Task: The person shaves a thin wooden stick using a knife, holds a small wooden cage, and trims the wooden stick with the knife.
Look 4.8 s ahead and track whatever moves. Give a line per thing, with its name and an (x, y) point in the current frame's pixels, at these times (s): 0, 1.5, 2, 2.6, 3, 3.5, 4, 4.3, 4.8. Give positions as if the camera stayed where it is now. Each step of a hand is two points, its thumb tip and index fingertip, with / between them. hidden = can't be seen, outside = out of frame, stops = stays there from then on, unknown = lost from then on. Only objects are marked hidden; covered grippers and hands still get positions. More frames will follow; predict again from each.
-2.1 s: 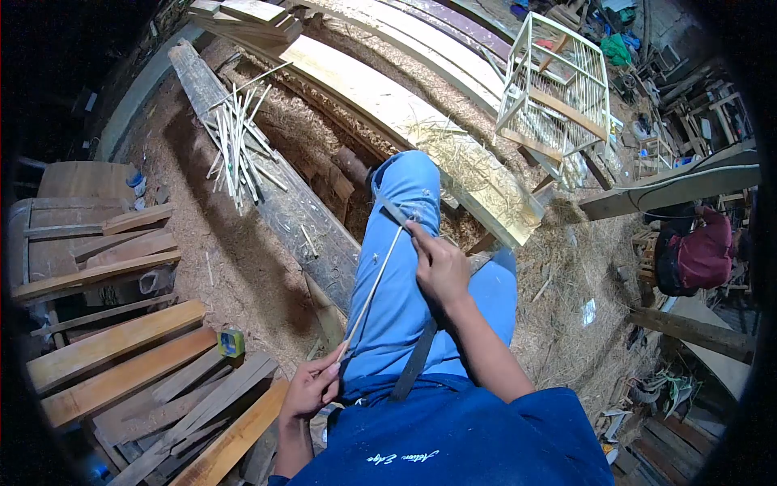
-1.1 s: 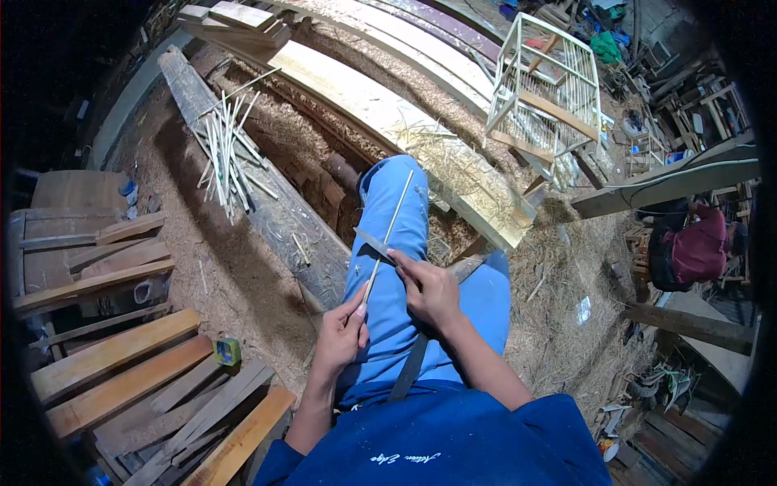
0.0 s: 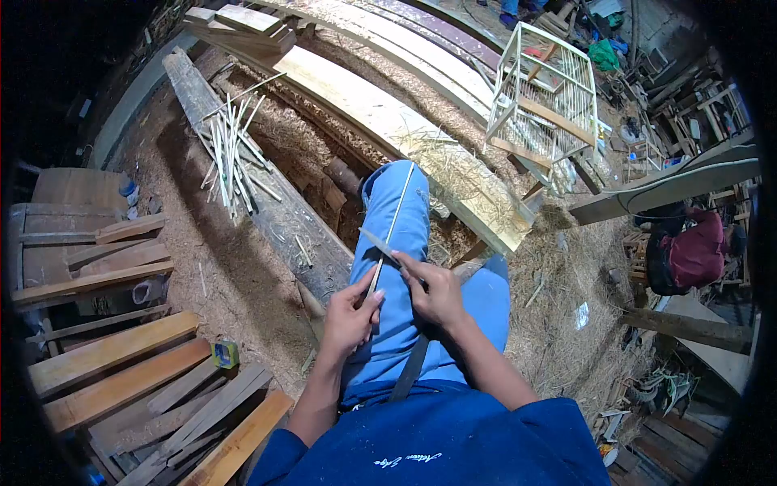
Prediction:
thin wooden stick: (390, 231) (395, 224) (376, 264) (364, 306) (377, 261) (404, 198) (408, 193) (406, 203) (378, 272)
knife with a metal blade: (386, 250) (385, 249) (384, 243) (399, 230) (428, 261) (407, 216) (393, 217) (396, 216) (409, 196)
left hand: (381, 292)/(379, 271) (379, 275)/(381, 264) (351, 336)/(353, 322) (331, 376)/(336, 362) (354, 333)/(359, 312) (392, 244)/(393, 226) (393, 241)/(394, 231) (387, 259)/(389, 245) (348, 340)/(355, 321)
right hand: (407, 274)/(399, 253) (405, 275)/(396, 253) (405, 269)/(397, 247) (416, 255)/(410, 234) (430, 271)/(427, 249) (425, 241)/(416, 219) (410, 235)/(413, 231) (406, 236)/(411, 234) (418, 209)/(422, 208)

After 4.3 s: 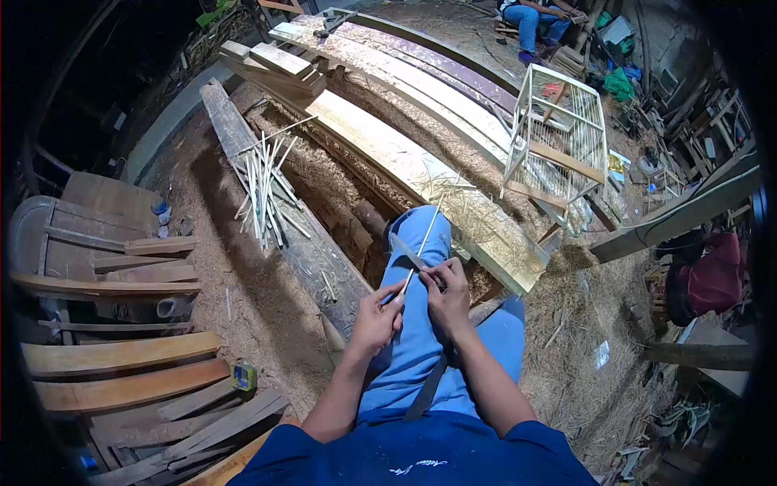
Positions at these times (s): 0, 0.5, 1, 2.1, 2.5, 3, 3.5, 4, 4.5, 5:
thin wooden stick: (422, 245) (396, 308) (425, 235) (402, 287) (387, 282) (418, 261) (418, 261) (411, 274) (390, 311) (394, 313)
knife with a metal blade: (414, 258) (426, 239) (412, 256) (411, 254) (423, 246) (408, 265) (405, 270) (407, 266) (405, 263) (437, 250)
left hand: (403, 296)/(407, 283) (363, 368)/(371, 351) (407, 271)/(411, 265) (374, 344)/(382, 331) (370, 334)/(374, 318) (403, 311)/(404, 292) (398, 305)/(402, 296) (386, 327)/(391, 317) (358, 369)/(367, 356) (363, 376)/(369, 358)
right hand: (422, 276)/(426, 274) (434, 252)/(438, 251) (426, 271)/(430, 268) (423, 267)/(427, 266) (434, 260)/(437, 259) (421, 281)/(426, 278) (419, 285)/(423, 282) (419, 281)/(424, 281) (416, 279)/(423, 280) (444, 264)/(447, 261)

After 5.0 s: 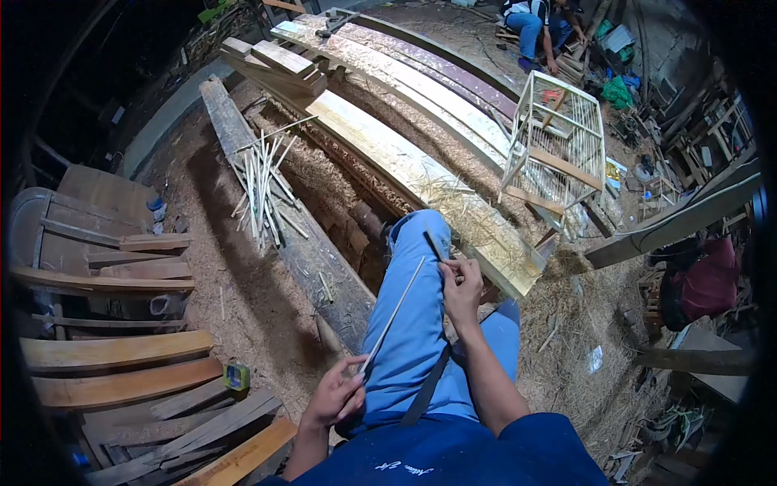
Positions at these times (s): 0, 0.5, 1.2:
thin wooden stick: (393, 315) (409, 273) (393, 307)
knife with a metal blade: (436, 253) (408, 273) (413, 260)
left hand: (361, 377)/(367, 359) (385, 328)/(392, 315) (364, 367)/(371, 350)
right hand: (443, 266)/(446, 264) (415, 290)/(422, 287) (420, 275)/(428, 277)

